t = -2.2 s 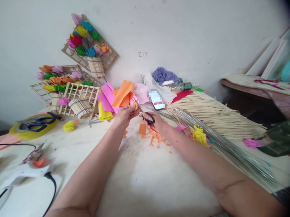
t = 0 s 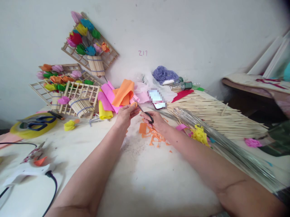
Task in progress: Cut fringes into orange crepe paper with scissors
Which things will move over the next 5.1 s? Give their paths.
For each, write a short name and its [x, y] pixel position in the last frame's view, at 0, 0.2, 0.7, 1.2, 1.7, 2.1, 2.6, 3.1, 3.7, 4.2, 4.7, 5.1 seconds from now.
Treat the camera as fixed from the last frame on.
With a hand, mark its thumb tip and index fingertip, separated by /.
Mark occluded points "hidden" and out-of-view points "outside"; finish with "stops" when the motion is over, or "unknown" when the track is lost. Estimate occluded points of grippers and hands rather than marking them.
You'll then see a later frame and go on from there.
black-handled scissors: [145, 113] [144, 113] [145, 113] [145, 113] [147, 111] [148, 109] [152, 107] [151, 108] [148, 109] [147, 111] stops
small orange crepe paper piece: [134, 104] [133, 105] [134, 105] [134, 105] [136, 106] [139, 108] [142, 109] [143, 111] [139, 106] [136, 106] stops
left hand: [138, 103]/[136, 105] [136, 102]/[135, 105] [137, 104]/[136, 106] [136, 104]/[136, 106] [138, 105]/[137, 107] [141, 107]/[138, 108] [146, 109]/[141, 111] [147, 112]/[142, 114] [141, 105]/[138, 108] [138, 104]/[136, 106] stops
right hand: [141, 114]/[142, 118] [141, 115]/[142, 118] [141, 115]/[143, 118] [141, 115]/[143, 118] [142, 112]/[145, 114] [142, 115]/[144, 108] [144, 109]/[148, 104] [147, 112]/[147, 106] [141, 111]/[144, 111] [143, 113]/[145, 117] stops

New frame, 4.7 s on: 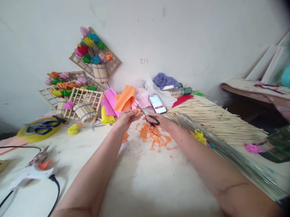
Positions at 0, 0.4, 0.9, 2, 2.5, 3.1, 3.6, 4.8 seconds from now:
black-handled scissors: [147, 117] [147, 117] [147, 117] [150, 115] [150, 115] [159, 107] [150, 113] [149, 115]
small orange crepe paper piece: [138, 112] [138, 113] [137, 112] [129, 120] [119, 137] [119, 137] [119, 137] hidden
small orange crepe paper piece: [144, 133] [144, 133] [144, 133] [144, 133] [144, 133] [144, 133] [144, 133] [140, 115]
left hand: [139, 111]/[138, 112] [138, 111]/[138, 111] [138, 111]/[137, 111] [131, 119]/[128, 118] [126, 124]/[124, 122] [145, 118]/[144, 114] [144, 137]/[141, 136] [145, 118]/[141, 120]
right hand: [145, 119]/[147, 123] [145, 119]/[146, 123] [146, 119]/[148, 123] [143, 119]/[145, 114] [142, 118]/[146, 114] [150, 105]/[154, 106] [150, 119]/[148, 113] [147, 121]/[145, 115]

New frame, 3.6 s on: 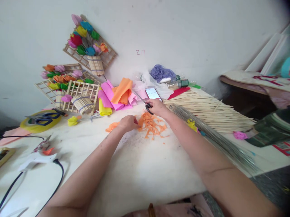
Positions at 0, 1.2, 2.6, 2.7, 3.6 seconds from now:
black-handled scissors: [146, 104] [145, 107] [138, 111] stops
small orange crepe paper piece: [140, 123] [135, 106] [129, 103] stops
left hand: [139, 127]/[137, 126] [140, 110]/[136, 112] [131, 102]/[128, 107] [131, 102]/[128, 107] [128, 103]/[127, 103]
right hand: [146, 111]/[143, 105] [142, 112]/[141, 107] [132, 111]/[135, 113] [133, 113]/[135, 114] [135, 114]/[136, 116]

